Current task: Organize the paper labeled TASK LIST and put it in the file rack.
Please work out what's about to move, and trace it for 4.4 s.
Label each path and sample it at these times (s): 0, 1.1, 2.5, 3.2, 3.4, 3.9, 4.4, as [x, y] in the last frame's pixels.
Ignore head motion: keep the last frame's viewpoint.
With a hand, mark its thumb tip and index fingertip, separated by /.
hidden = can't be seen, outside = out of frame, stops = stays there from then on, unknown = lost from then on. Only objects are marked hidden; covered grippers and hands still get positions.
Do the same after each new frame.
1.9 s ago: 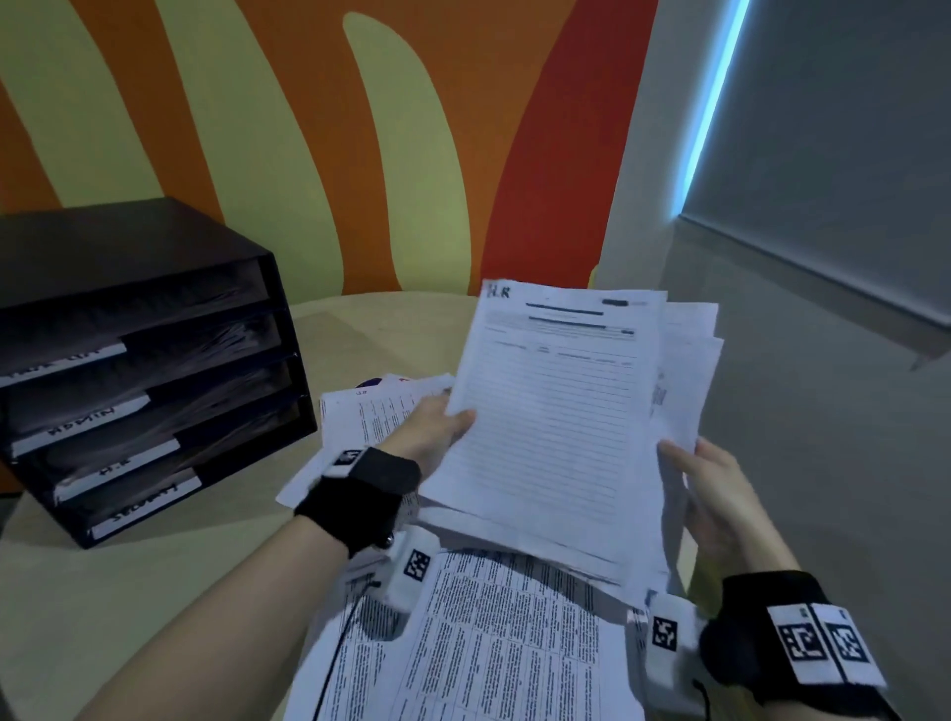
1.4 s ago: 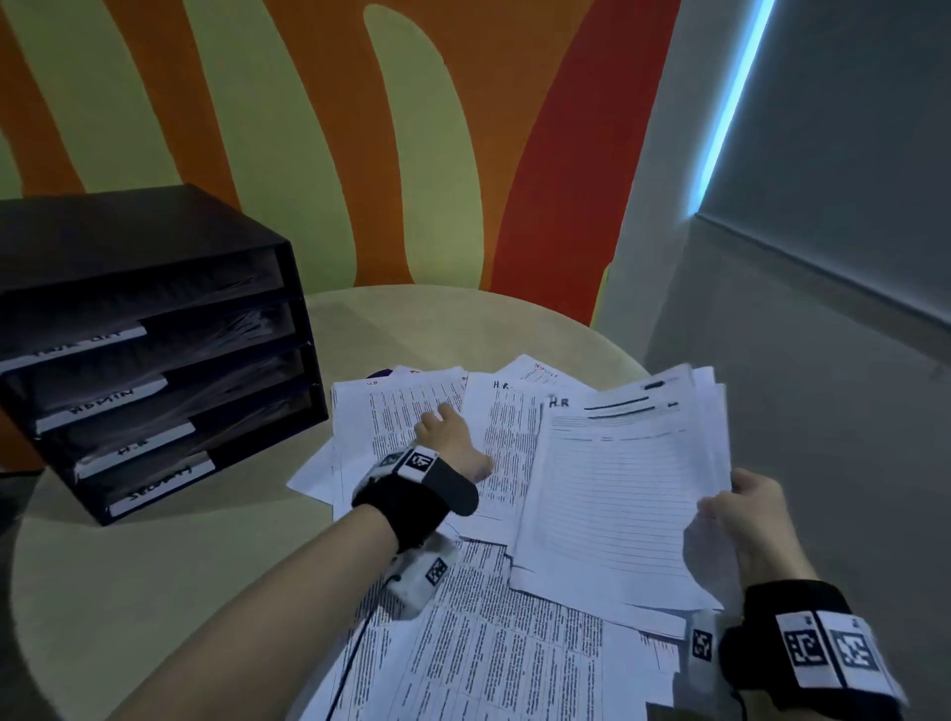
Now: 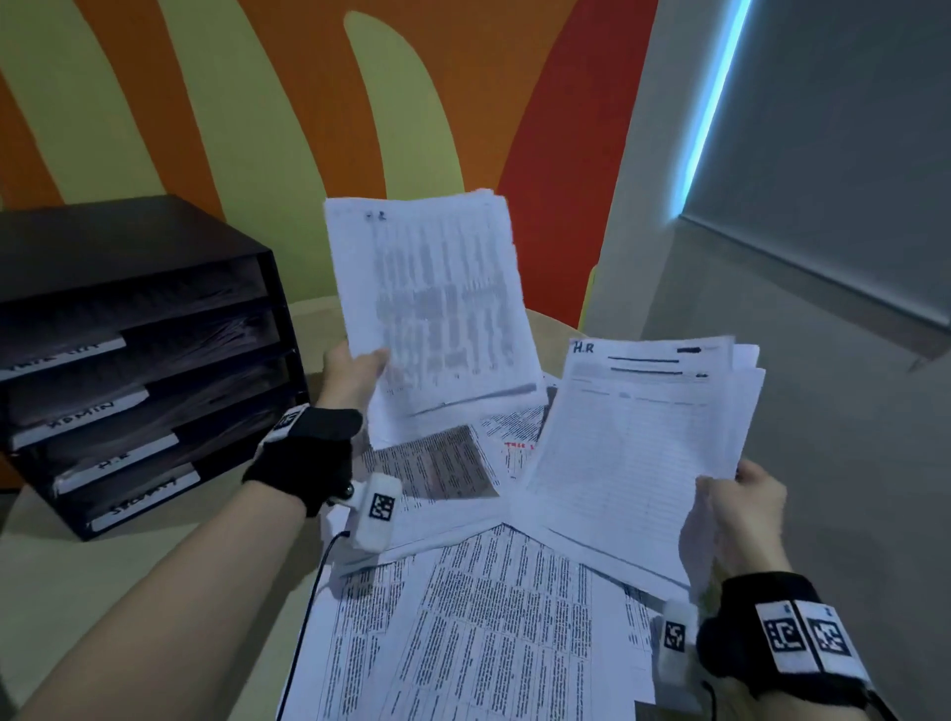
stack of H.R. papers: [642, 464] [578, 388] [591, 471] [585, 475] [588, 474] [568, 449] [540, 444]
printed sheet with black H.R. label: [435, 315] [573, 400] [589, 475] [584, 480] [587, 475] [612, 452] hidden
printed sheet with black H.R. corner label: [356, 421] [356, 421] [427, 477] [421, 425] [380, 348] [461, 421] [497, 438]
left hand: [385, 351]/[388, 341] [475, 434]/[456, 411] [405, 455]/[361, 416] [378, 400]/[382, 405] [319, 332]/[323, 323] [410, 382]/[394, 386] [440, 384]/[436, 391]
right hand: [707, 492]/[694, 474] [603, 431]/[603, 425] [645, 492]/[644, 480] [642, 496]/[634, 477] [646, 494]/[638, 476] [620, 465]/[610, 454] [618, 448]/[603, 441]

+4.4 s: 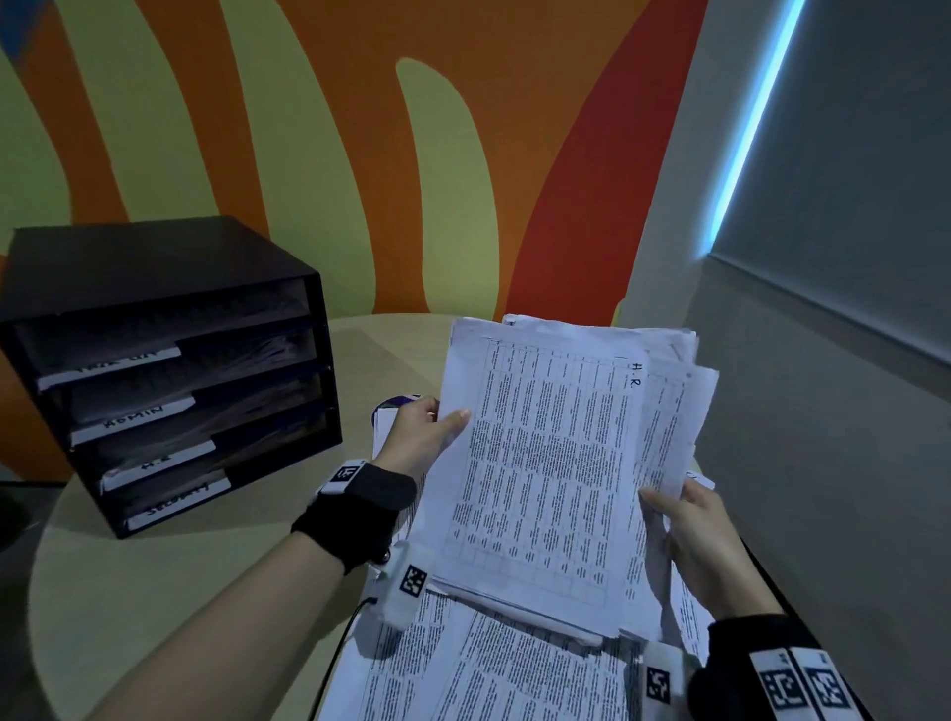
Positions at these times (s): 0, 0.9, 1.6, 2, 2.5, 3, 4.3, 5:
stack of H.R. papers: [565, 476] [619, 439] [648, 456] [637, 472] [643, 478] [644, 477] [640, 478] [652, 473]
printed sheet with black H.R. corner label: [535, 468] [615, 445] [644, 462] [632, 476] [638, 481] [640, 480] [638, 481] [668, 451]
printed sheet with red H.R. label: [441, 504] [441, 504] [441, 504] [453, 492] [449, 476] [449, 488] [463, 496] [546, 432]
left hand: [468, 409]/[464, 416] [448, 465]/[403, 430] [414, 498]/[400, 492] [415, 478]/[381, 443] [410, 440]/[386, 433] [411, 422]/[411, 433] [442, 452]/[460, 447] [469, 379]/[473, 386]
right hand: [645, 487]/[629, 478] [658, 471]/[656, 458] [685, 489]/[688, 468] [689, 500]/[688, 474] [693, 503]/[693, 477] [694, 502]/[695, 477] [689, 501]/[691, 477] [659, 478]/[646, 461]

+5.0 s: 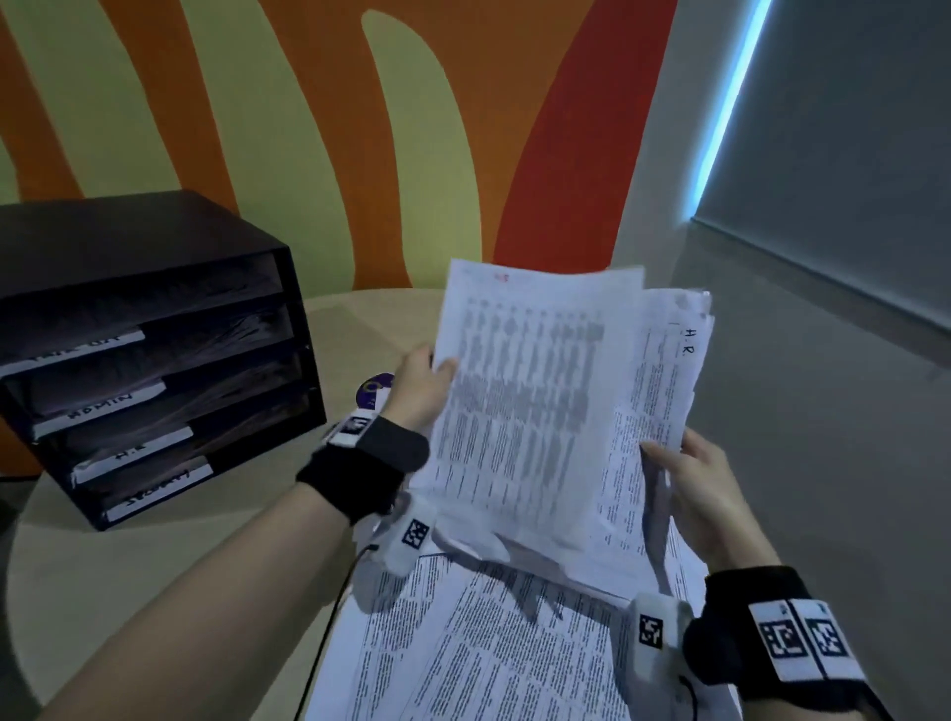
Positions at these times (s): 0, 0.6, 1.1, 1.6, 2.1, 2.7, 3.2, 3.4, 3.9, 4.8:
stack of H.R. papers: [639, 439] [596, 470] [613, 467] [595, 471] [534, 420] [471, 398] [469, 381] [457, 377] [433, 420] [423, 376]
printed sheet with red H.R. label: [528, 401] [590, 478] [606, 478] [589, 474] hidden hidden hidden hidden hidden hidden
printed sheet with red H.R. label: hidden [453, 464] [445, 471] [406, 311] [519, 434] [465, 413] [461, 392] [453, 383] [426, 428] [413, 381]
left hand: [452, 353]/[457, 359] [442, 404]/[401, 383] [408, 462]/[383, 451] [355, 282]/[343, 292] [451, 363]/[440, 355] [404, 355]/[398, 346] [429, 299]/[466, 289] [400, 307]/[333, 230] [348, 387]/[340, 352] [321, 362]/[329, 345]
right hand: [646, 444]/[632, 427] [664, 473]/[653, 439] [686, 481]/[679, 450] [663, 475]/[660, 446] [636, 387]/[602, 379] [530, 387]/[552, 355] [528, 342]/[543, 341] [553, 356]/[555, 371] [504, 425]/[510, 404] [498, 410]/[499, 391]

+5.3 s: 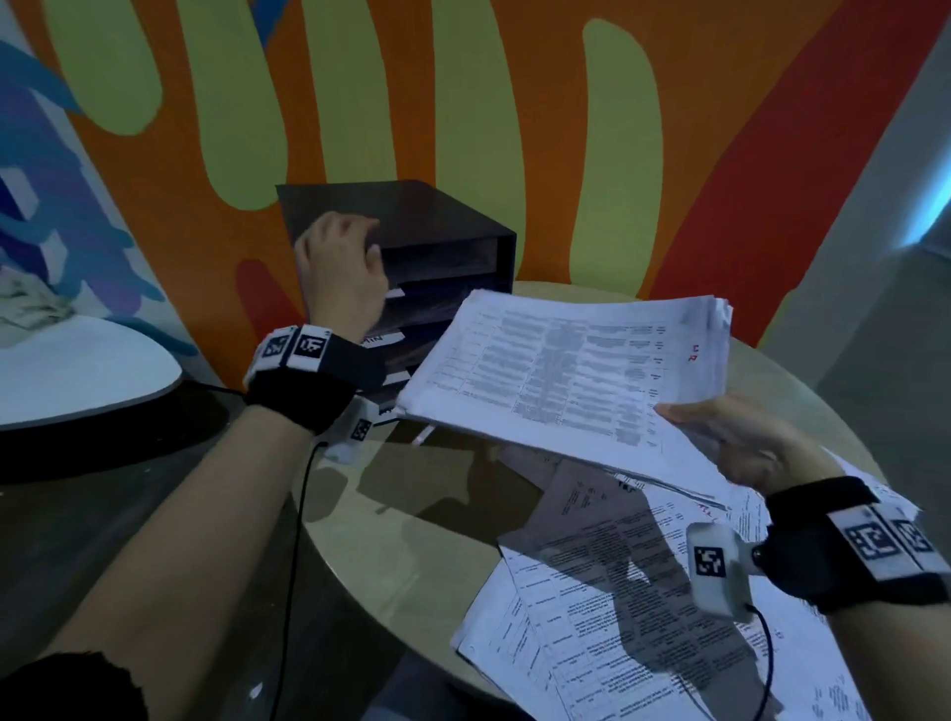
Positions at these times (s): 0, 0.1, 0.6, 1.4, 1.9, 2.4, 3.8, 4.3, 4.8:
stack of H.R. papers: [572, 379] [546, 397] [487, 390] [429, 375] [412, 361] [402, 372] hidden hidden hidden
printed sheet with red H.R. label: [569, 379] [546, 397] [487, 390] hidden hidden hidden hidden hidden hidden
sheet with red TASKLIST label: [632, 595] [632, 595] [632, 595] [632, 595] hidden hidden [619, 577] [699, 431] [919, 491]
sheet with black TASK LIST label: [498, 632] [498, 632] [498, 632] [498, 632] [498, 632] [498, 632] [498, 632] [498, 632] [582, 586]
left hand: [367, 242]/[370, 223] [353, 253]/[354, 236] [343, 265]/[352, 244] [340, 271]/[352, 245] [340, 277]/[352, 245] [342, 280]/[354, 246] [584, 498]/[571, 481] [615, 410]/[616, 402] [591, 525]/[579, 462]
right hand: [657, 410]/[648, 391] [636, 423]/[628, 406] [547, 424]/[545, 410] [442, 388]/[442, 389] [410, 373]/[421, 365] [429, 335]/[430, 359] [783, 469]/[771, 472] [750, 471]/[768, 480] outside

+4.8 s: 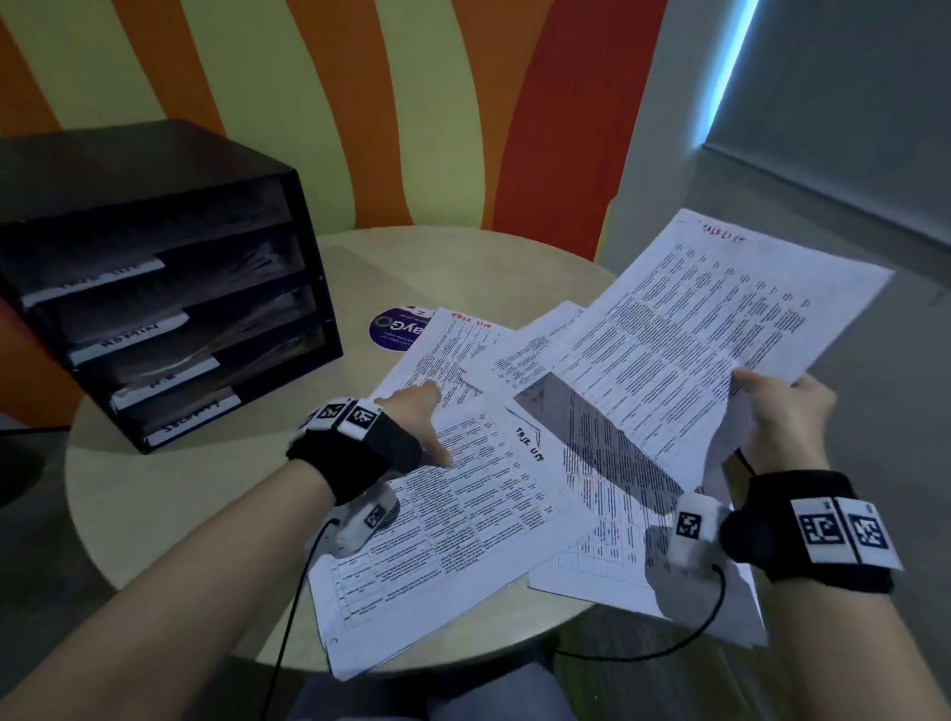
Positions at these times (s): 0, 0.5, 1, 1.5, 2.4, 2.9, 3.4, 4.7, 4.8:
stack of TASK LIST papers: hidden hidden [553, 383] [751, 362] [631, 423] [653, 300] [732, 330] [731, 384] [767, 382]
sheet with red TASKLIST label: [698, 357] [677, 366] hidden hidden hidden hidden hidden hidden hidden
sheet with black TASK LIST label: [446, 528] [459, 416] [538, 383] [753, 362] [636, 426] [656, 299] [733, 329] [731, 384] [768, 382]
left hand: [451, 465]/[433, 407] [408, 331]/[408, 327] [473, 329]/[471, 329] [581, 400]/[524, 368] [540, 338]/[556, 336] [534, 249]/[541, 219] [505, 342]/[477, 314] [464, 374]/[454, 369] [448, 358]/[443, 356]
right hand: [736, 366]/[744, 359] [699, 389]/[701, 374] [624, 329]/[589, 345] [801, 373]/[819, 367] [705, 411]/[702, 397] [741, 306]/[759, 283] [777, 365]/[777, 349] [788, 406]/[792, 387] [811, 408]/[818, 388]

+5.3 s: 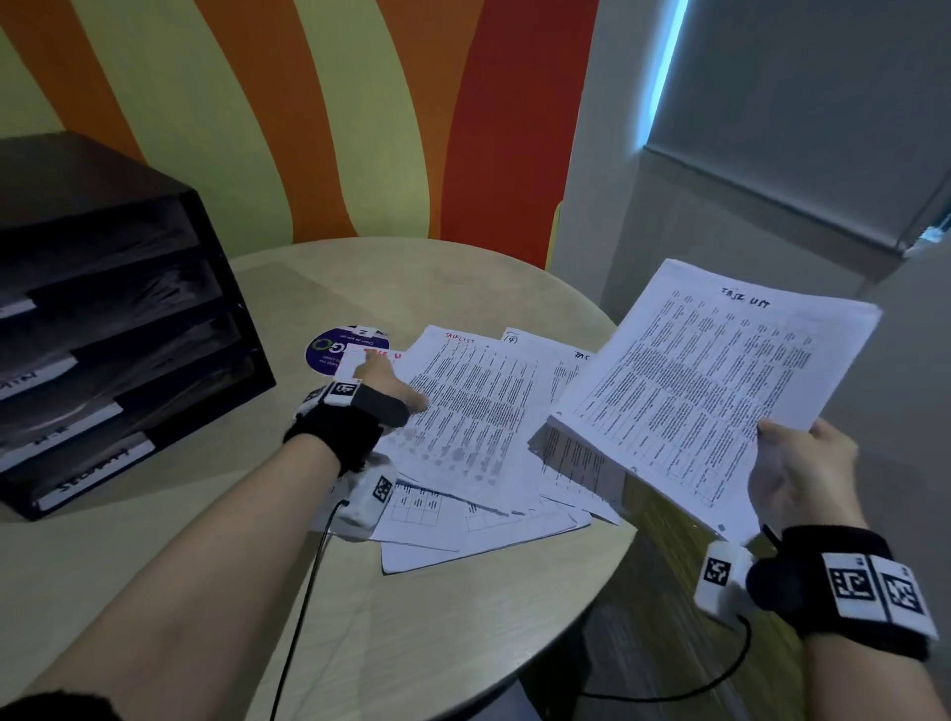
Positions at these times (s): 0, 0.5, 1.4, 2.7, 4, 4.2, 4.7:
stack of TASK LIST papers: [713, 394] [662, 406] [618, 307] [613, 385] [575, 288] [553, 351] [756, 381]
sheet with black TASK LIST label: [713, 394] [662, 406] hidden hidden hidden hidden hidden
sheet with red TASKLIST label: [468, 416] [441, 283] [617, 313] [606, 389] hidden hidden hidden
sheet with bold red TASK LIST label: [409, 498] [409, 498] [409, 498] [398, 432] [564, 289] [544, 358] [755, 385]
left hand: [429, 408]/[388, 390] [381, 314]/[387, 302] [480, 289]/[495, 287] [343, 403]/[342, 399] [459, 275]/[454, 251] [476, 343]/[467, 318] [508, 407]/[445, 372]
right hand: [754, 426]/[761, 410] [718, 420]/[715, 408] [677, 332]/[670, 310] [673, 399]/[668, 386] [638, 329]/[646, 290] [596, 375]/[595, 357] [800, 416]/[801, 409]

